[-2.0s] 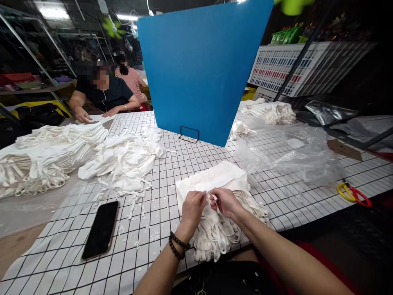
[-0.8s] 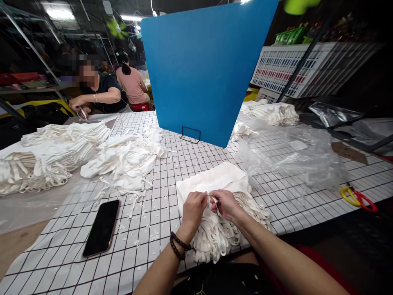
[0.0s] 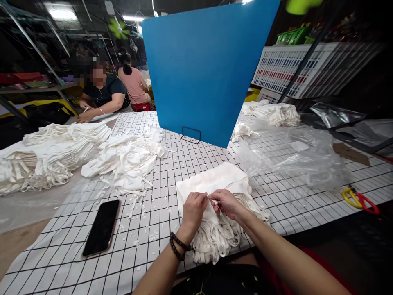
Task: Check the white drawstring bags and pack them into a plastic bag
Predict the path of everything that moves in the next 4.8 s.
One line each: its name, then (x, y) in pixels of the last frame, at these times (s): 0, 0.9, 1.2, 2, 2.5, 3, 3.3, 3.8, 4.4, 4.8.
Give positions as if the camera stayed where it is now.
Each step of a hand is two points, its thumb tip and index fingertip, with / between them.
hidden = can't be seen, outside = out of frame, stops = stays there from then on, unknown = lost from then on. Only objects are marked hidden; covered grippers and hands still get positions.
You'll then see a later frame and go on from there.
white fabric bag with strings: (212, 184) (211, 186) (210, 186) (215, 190) (219, 188) (218, 186) (216, 186) (205, 184) stops
left hand: (206, 199)/(208, 195) (207, 202)/(212, 191) (245, 198)/(255, 189) (252, 202)/(255, 196) (259, 204)/(260, 196) (256, 206)/(256, 204) (254, 204)/(254, 207) (233, 182)/(233, 185) stops
right hand: (209, 196)/(212, 198) (259, 232)/(251, 223) (256, 199)/(255, 199) (345, 269)/(325, 262) (319, 217)/(310, 224) (262, 203)/(262, 211) (258, 202)/(256, 205) (238, 181)/(239, 184) (237, 178)/(238, 181) (237, 178)/(238, 180)

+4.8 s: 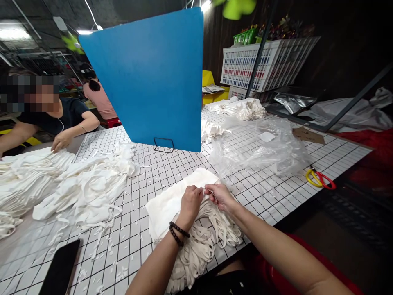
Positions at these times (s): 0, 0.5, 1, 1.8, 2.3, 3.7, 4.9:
white fabric bag with strings: (176, 198) (176, 198) (183, 196) (186, 199) stops
white fabric bag with strings: (97, 194) (97, 194) (97, 194) (86, 204) (121, 226) (143, 212) (140, 242)
left hand: (203, 191)/(203, 194) (201, 192)/(203, 194) (199, 213)/(197, 198) (85, 255)/(99, 245) (112, 241)/(118, 237) (98, 275)/(102, 278) (78, 255)/(81, 258)
right hand: (206, 186)/(206, 188) (203, 190)/(206, 194) (225, 212)/(224, 205) (90, 203)/(95, 203) (129, 254)/(132, 260) (173, 189)/(170, 188) (166, 217)/(176, 206)

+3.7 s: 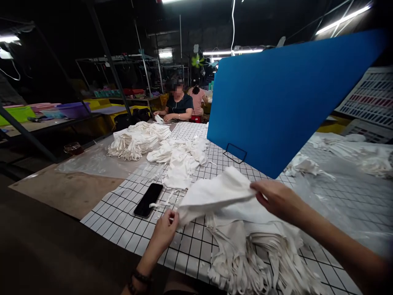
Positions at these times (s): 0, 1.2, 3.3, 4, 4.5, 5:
white fabric bag with strings: (216, 195) (210, 215) (341, 290) (248, 211) (253, 210) (254, 214)
left hand: (179, 213)/(177, 217) (184, 192)/(181, 196) (242, 224)/(234, 219) (218, 193)/(216, 193) (252, 218)/(248, 206) (255, 222)/(248, 208)
right hand: (257, 195)/(252, 192) (237, 213)/(247, 211) outside (278, 194)/(275, 193) (253, 253)/(252, 262) (248, 258)/(249, 265)

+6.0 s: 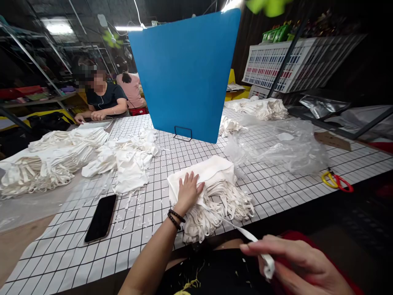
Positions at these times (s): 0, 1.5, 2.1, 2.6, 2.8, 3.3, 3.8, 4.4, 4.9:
left hand: (204, 184)/(199, 175) (192, 187)/(195, 179) (191, 187)/(195, 182) (192, 187)/(196, 183) (190, 188)/(195, 183) (190, 190)/(197, 181) (223, 184)/(231, 175) (233, 185)/(236, 180) (234, 184)/(236, 181)

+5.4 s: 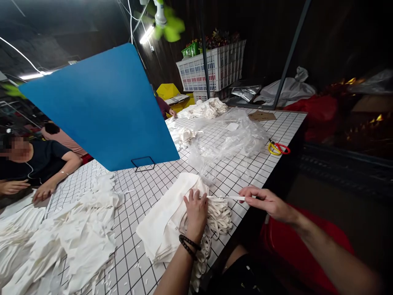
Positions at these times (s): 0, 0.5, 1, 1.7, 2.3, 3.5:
left hand: (206, 199)/(208, 195) (206, 199)/(208, 195) (205, 199)/(207, 195) (204, 212)/(209, 212) (192, 205)/(192, 202) (185, 195)/(188, 197)
right hand: (246, 199)/(249, 206) (270, 184)/(271, 185) (270, 177)/(267, 178) (207, 209)/(216, 217) (198, 202)/(201, 205) (189, 191)/(190, 193)

